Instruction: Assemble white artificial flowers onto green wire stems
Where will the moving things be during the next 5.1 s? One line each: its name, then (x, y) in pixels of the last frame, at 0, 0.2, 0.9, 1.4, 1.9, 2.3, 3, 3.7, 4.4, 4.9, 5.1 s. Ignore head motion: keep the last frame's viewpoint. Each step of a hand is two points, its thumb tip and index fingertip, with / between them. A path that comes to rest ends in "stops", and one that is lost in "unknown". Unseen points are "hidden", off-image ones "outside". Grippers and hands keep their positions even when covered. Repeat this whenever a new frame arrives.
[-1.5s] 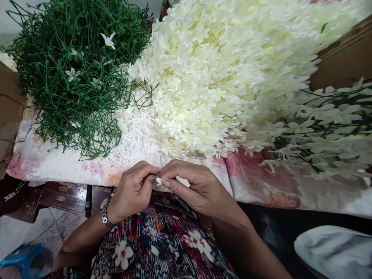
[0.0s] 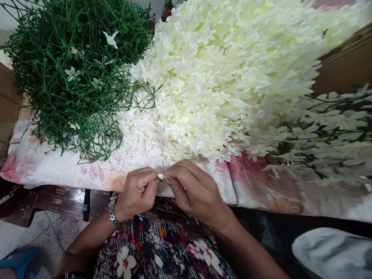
left hand: (158, 181)/(153, 193) (156, 179)/(153, 191) (156, 179)/(159, 188) (157, 180)/(164, 184) (156, 180)/(160, 189) (156, 181)/(157, 189) (156, 180)/(161, 184) (156, 181)/(162, 182) (156, 180)/(158, 186) stops
right hand: (170, 180)/(166, 181) (167, 179)/(164, 180) (167, 187)/(163, 168) (172, 182)/(167, 179) (172, 181)/(166, 179) (171, 180)/(164, 179) (174, 185)/(166, 176) (173, 179)/(168, 180) (170, 178)/(166, 178) stops

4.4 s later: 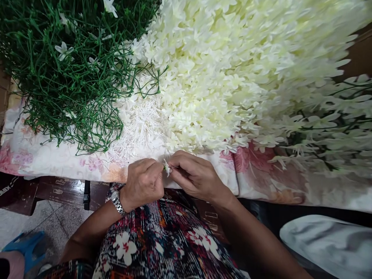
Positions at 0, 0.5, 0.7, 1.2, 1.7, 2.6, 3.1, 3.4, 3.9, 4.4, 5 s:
green wire stem: hidden hidden (162, 168) (164, 182) (160, 187) (137, 156) (137, 155) (155, 150) (130, 153) (135, 154) (152, 169)
white artificial flower: (167, 167) (166, 167) (166, 167) (146, 161) (127, 188) (128, 170) (128, 169) (146, 170) (123, 160) (127, 158) (140, 186)
white artificial flower: hidden hidden hidden hidden hidden hidden (173, 144) (175, 149) (167, 156) (167, 164) (163, 161)
left hand: (158, 171)/(160, 178) (157, 172)/(160, 177) (157, 171)/(162, 178) (147, 168)/(151, 161) (157, 180)/(159, 171) (152, 157)/(153, 156) (150, 155)/(153, 156) (166, 155)/(171, 143) (143, 154)/(142, 156) (149, 154)/(147, 156) (155, 167)/(161, 166)
right hand: (172, 170)/(168, 170) (172, 169)/(167, 169) (173, 170)/(167, 168) (167, 186)/(158, 177) (165, 183)/(153, 181) (186, 149)/(184, 153) (181, 146)/(177, 147) (185, 156)/(180, 151) (175, 160)/(175, 161) (174, 169)/(173, 171) (171, 165)/(170, 170)

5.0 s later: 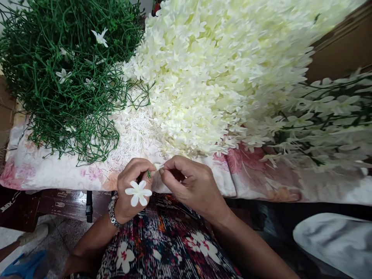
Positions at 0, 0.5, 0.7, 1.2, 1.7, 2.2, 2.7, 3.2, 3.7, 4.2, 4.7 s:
green wire stem: (148, 175) (147, 177) (141, 165) (144, 170) (137, 168) (144, 171) (145, 170) (150, 173) (150, 178) (150, 179) (153, 178)
white artificial flower: (138, 193) (137, 193) (120, 188) (126, 178) (119, 174) (124, 182) (132, 185) (148, 192) (155, 197) (158, 192) (161, 187)
white artificial flower: (158, 167) (159, 171) (160, 171) (158, 175) (154, 175) (156, 175) (159, 177) (161, 178) stops
left hand: (152, 173)/(156, 172) (155, 176)/(158, 177) (150, 171)/(153, 164) (157, 175)/(155, 174) (151, 175)/(151, 171) (154, 176)/(156, 172) (148, 170)/(154, 169) (151, 179)/(158, 168) (153, 179)/(160, 171) (155, 178)/(160, 177) (155, 177)/(161, 175)
right hand: (166, 171)/(166, 176) (167, 174)/(165, 177) (168, 176)/(167, 179) (165, 179)/(162, 180) (161, 179)/(157, 176) (161, 178)/(157, 177) (167, 180)/(163, 178) (170, 181)/(167, 179) (167, 178)/(163, 176) stops

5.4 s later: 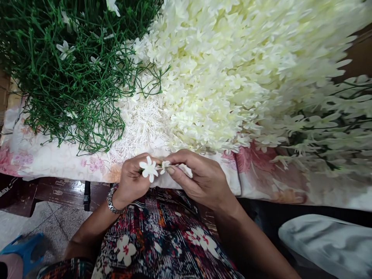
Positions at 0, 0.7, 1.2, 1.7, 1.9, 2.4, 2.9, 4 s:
green wire stem: (159, 167) (162, 165) (151, 166) (152, 167) (158, 162) (179, 161) (181, 161) (191, 161)
white artificial flower: (149, 169) (156, 172) (160, 168) (162, 165) (150, 159) (168, 162) (170, 163) (186, 170)
white artificial flower: (165, 165) (167, 165) (168, 166) (167, 164) (167, 163) (188, 161) (189, 162) (201, 161)
left hand: (157, 168)/(166, 171) (158, 170)/(167, 170) (156, 168)/(160, 174) (157, 166)/(157, 173) (160, 165)/(159, 171) (176, 165)/(186, 165) (178, 164)/(190, 163) (181, 167)/(203, 163)
right hand: (170, 170)/(166, 164) (174, 169)/(168, 166) (173, 164)/(167, 166) (170, 166)/(167, 169) (177, 170)/(169, 161) (194, 170)/(188, 158) (199, 168)/(196, 165) (212, 164)/(206, 165)

